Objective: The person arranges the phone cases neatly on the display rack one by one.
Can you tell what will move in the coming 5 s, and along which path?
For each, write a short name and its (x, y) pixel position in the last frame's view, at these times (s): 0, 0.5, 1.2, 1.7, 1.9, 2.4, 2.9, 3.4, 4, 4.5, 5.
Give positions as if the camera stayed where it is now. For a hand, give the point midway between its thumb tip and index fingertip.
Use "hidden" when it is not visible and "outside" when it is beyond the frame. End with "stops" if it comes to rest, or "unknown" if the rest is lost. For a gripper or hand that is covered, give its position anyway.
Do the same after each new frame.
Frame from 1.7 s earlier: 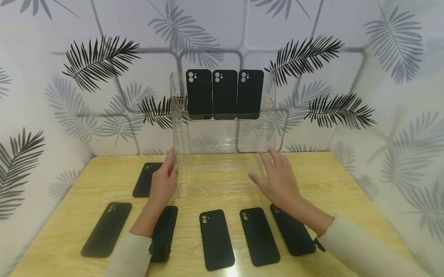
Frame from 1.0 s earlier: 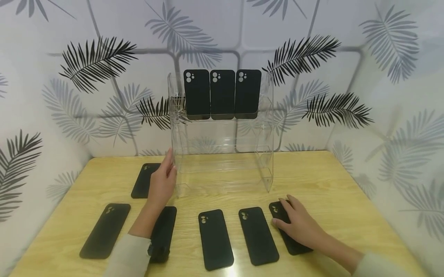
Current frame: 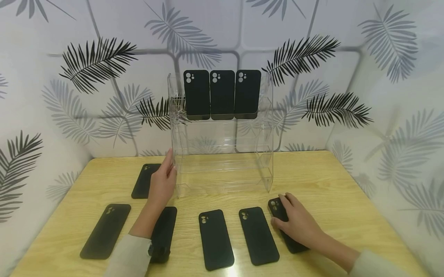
black phone case: (289, 225) (288, 208) (287, 180) (285, 159) (282, 153) (272, 138) (259, 121) (250, 112) (247, 114) (246, 120) (246, 120)
right hand: (273, 201) (274, 186) (276, 160) (275, 142) (273, 134) (265, 120) (254, 105) (246, 99) (241, 102) (240, 106) (241, 106)

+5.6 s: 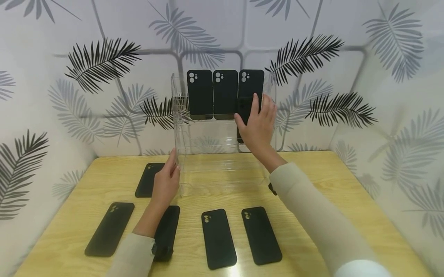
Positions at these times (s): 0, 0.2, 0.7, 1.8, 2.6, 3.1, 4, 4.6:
black phone case: (262, 235) (262, 235) (262, 235) (262, 235) (262, 236) (259, 230) (243, 175) (228, 153)
right hand: (246, 106) (246, 108) (246, 135) (243, 206) (246, 213) (246, 205) (234, 156) (222, 137)

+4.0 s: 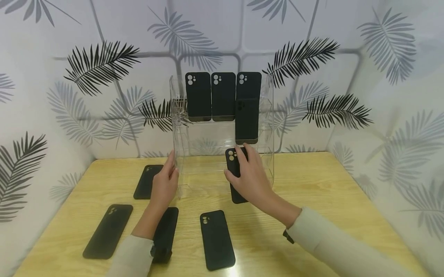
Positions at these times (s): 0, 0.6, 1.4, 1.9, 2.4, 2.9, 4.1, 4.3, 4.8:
black phone case: (241, 175) (226, 154) (222, 119) (223, 116) (223, 121) stops
right hand: (232, 157) (220, 138) (217, 105) (217, 103) (215, 109) (217, 110) (218, 139) (217, 153) (213, 188)

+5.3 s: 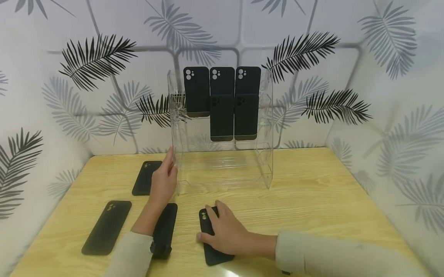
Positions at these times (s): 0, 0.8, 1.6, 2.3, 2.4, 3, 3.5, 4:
black phone case: (216, 235) (218, 236) (213, 212) (211, 176) (210, 171) (206, 148) (201, 125) (196, 111)
right hand: (205, 211) (209, 214) (205, 194) (206, 161) (206, 156) (203, 134) (199, 112) (194, 99)

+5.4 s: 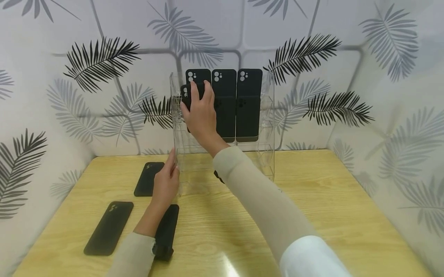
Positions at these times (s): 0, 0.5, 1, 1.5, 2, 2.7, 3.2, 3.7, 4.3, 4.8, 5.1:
black phone case: (196, 108) (197, 118) stops
left hand: (182, 155) (182, 155) (182, 155) (183, 155) (182, 155) (181, 156) (182, 156) (181, 156) (180, 176) (182, 205) (182, 209)
right hand: (192, 96) (192, 104) (195, 107) (199, 107) (227, 114) (269, 123) (272, 133) (270, 138) stops

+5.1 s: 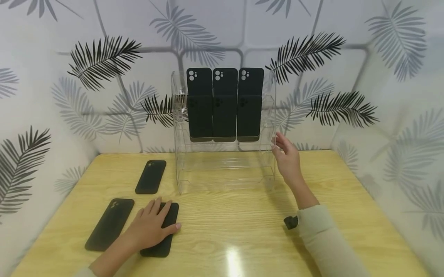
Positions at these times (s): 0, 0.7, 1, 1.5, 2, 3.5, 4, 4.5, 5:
black phone case: (160, 229) (159, 232) (161, 227) (166, 219) (186, 195) (231, 152) (247, 138) (248, 137) (247, 144)
left hand: (182, 208) (180, 207) (181, 201) (183, 193) (199, 172) (241, 134) (253, 123) (254, 124) (256, 129)

